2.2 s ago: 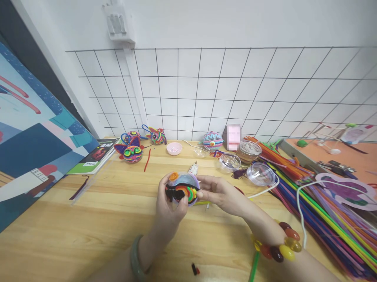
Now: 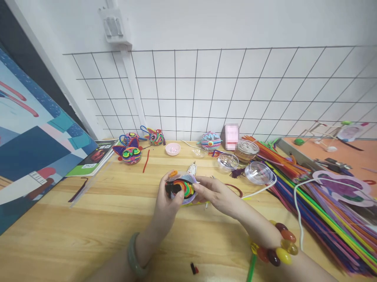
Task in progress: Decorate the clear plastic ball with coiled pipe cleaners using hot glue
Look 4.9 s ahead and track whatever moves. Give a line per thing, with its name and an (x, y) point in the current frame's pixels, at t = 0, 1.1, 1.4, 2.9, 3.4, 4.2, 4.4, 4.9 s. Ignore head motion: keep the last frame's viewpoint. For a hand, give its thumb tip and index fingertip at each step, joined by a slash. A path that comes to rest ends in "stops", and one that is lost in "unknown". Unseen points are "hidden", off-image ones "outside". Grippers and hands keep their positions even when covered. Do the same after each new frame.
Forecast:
clear plastic ball decorated with coiled pipe cleaners: (181, 189) (181, 185) (181, 183) (188, 184) (181, 181) (183, 183) (184, 182) (186, 179)
left hand: (182, 188)/(174, 173) (176, 180)/(166, 166) (177, 180)/(163, 162) (181, 200)/(188, 174) (177, 195)/(180, 169) (179, 197)/(181, 172) (180, 196)/(181, 171) (179, 192)/(184, 172)
right hand: (192, 185)/(183, 185) (193, 185)/(184, 180) (205, 172)/(197, 172) (183, 200)/(197, 170) (185, 201)/(194, 172) (184, 200)/(190, 167) (184, 198)/(190, 168) (186, 195)/(192, 167)

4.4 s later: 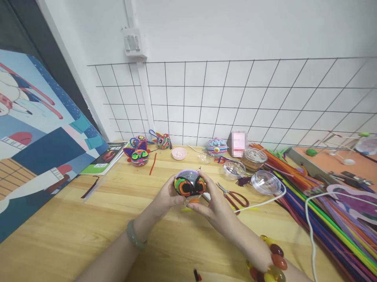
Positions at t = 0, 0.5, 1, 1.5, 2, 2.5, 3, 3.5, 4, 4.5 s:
clear plastic ball decorated with coiled pipe cleaners: (190, 186) (192, 183) (193, 182) (192, 182) (191, 183) (190, 181) (185, 179) (184, 178) stops
left hand: (186, 199)/(188, 175) (186, 195)/(190, 176) (188, 193)/(183, 171) (189, 193)/(184, 171) (188, 191)/(189, 175) (183, 186)/(188, 176) (174, 179)/(188, 178) stops
right hand: (190, 202)/(196, 173) (192, 199)/(198, 172) (193, 198)/(200, 171) (193, 198)/(200, 170) (192, 197)/(199, 172) (192, 196)/(198, 170) (209, 180)/(208, 172) (202, 187)/(202, 181) (199, 189)/(199, 189) (199, 190)/(200, 192)

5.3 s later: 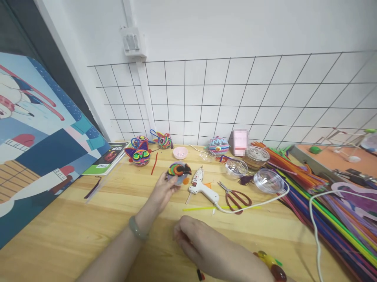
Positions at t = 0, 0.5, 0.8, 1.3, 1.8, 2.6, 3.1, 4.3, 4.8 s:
clear plastic ball decorated with coiled pipe cleaners: (178, 174) (182, 181) (179, 181) (178, 180) (179, 184) stops
red pipe cleaner: (154, 164) (154, 164) (154, 164) (154, 164) (154, 164) (162, 165) (185, 153) hidden (251, 242)
left hand: (177, 176)/(175, 171) (187, 188)/(181, 173) (181, 188)/(179, 172) (176, 187)/(177, 174) (171, 180)/(168, 167) (151, 170)/(149, 168) (170, 170)/(169, 171) (225, 210)/(222, 212) (222, 230)/(228, 233)
right hand: (183, 239)/(180, 248) (187, 243)/(181, 251) (188, 245)/(180, 252) (186, 240)/(181, 248) (188, 234)/(182, 241) (189, 229)/(181, 236) (191, 226)/(186, 236) (220, 210)/(220, 216) (226, 196)/(227, 204)

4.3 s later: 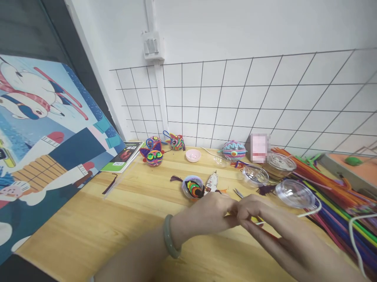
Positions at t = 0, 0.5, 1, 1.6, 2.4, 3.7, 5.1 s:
clear plastic ball decorated with coiled pipe cleaners: (193, 187) (193, 187) (193, 187) (193, 187) (193, 187) (197, 183) (207, 163)
red pipe cleaner: hidden (281, 263) (273, 271) (273, 271) (273, 271) (217, 239) (247, 187)
left hand: (247, 223)/(243, 224) (243, 244)/(249, 248) unknown
right hand: (245, 224)/(246, 230) (252, 208)/(253, 217) (248, 207)/(244, 215) (246, 209)/(248, 202) (248, 218)/(249, 204) (231, 242)/(226, 247) (261, 195)/(251, 193)

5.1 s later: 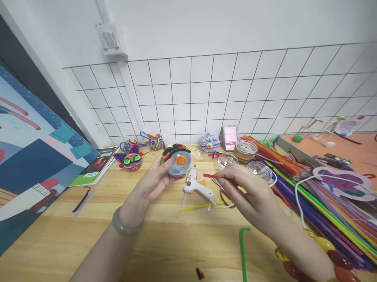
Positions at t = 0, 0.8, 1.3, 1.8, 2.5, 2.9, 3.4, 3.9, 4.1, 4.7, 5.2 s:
clear plastic ball decorated with coiled pipe cleaners: (177, 160) (208, 218) (204, 218) (209, 215) stops
red pipe cleaner: (211, 176) (220, 172) (208, 185) (205, 191) (203, 185) (201, 181) (203, 184) (205, 188) (204, 187) (205, 183) (205, 186)
left hand: (176, 158)/(180, 152) (210, 242)/(216, 207) (206, 231)/(212, 202) (205, 193)/(207, 198) (198, 187)/(200, 192) (197, 181)/(201, 186) (205, 181)/(203, 191) (206, 193)/(204, 199) (205, 191)/(201, 195) (207, 179)/(204, 186) (208, 188)/(204, 195)
right hand: (223, 181)/(215, 181) (225, 175)/(225, 181) (213, 185)/(215, 192) (212, 189)/(211, 195) (209, 187)/(209, 193) (207, 189)/(203, 190) (214, 183)/(206, 185) (212, 188)/(204, 191) (209, 191)/(203, 191) (211, 186)/(205, 186) (210, 187)/(205, 191)

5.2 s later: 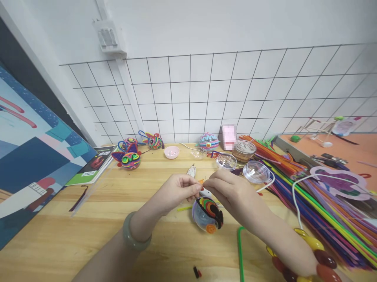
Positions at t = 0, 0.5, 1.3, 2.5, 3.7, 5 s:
red pipe cleaner: (203, 186) (202, 181) (203, 183) (202, 183) (202, 182) (204, 158)
left hand: (206, 187)/(202, 194) (205, 178)/(203, 184) (208, 183)/(203, 190) (204, 180)/(203, 186) (202, 177)/(202, 187) (186, 165)/(185, 171)
right hand: (208, 186)/(204, 190) (207, 187)/(202, 188) (209, 184)/(207, 190) (205, 187)/(202, 193) (208, 184)/(204, 189) (227, 192)/(227, 197)

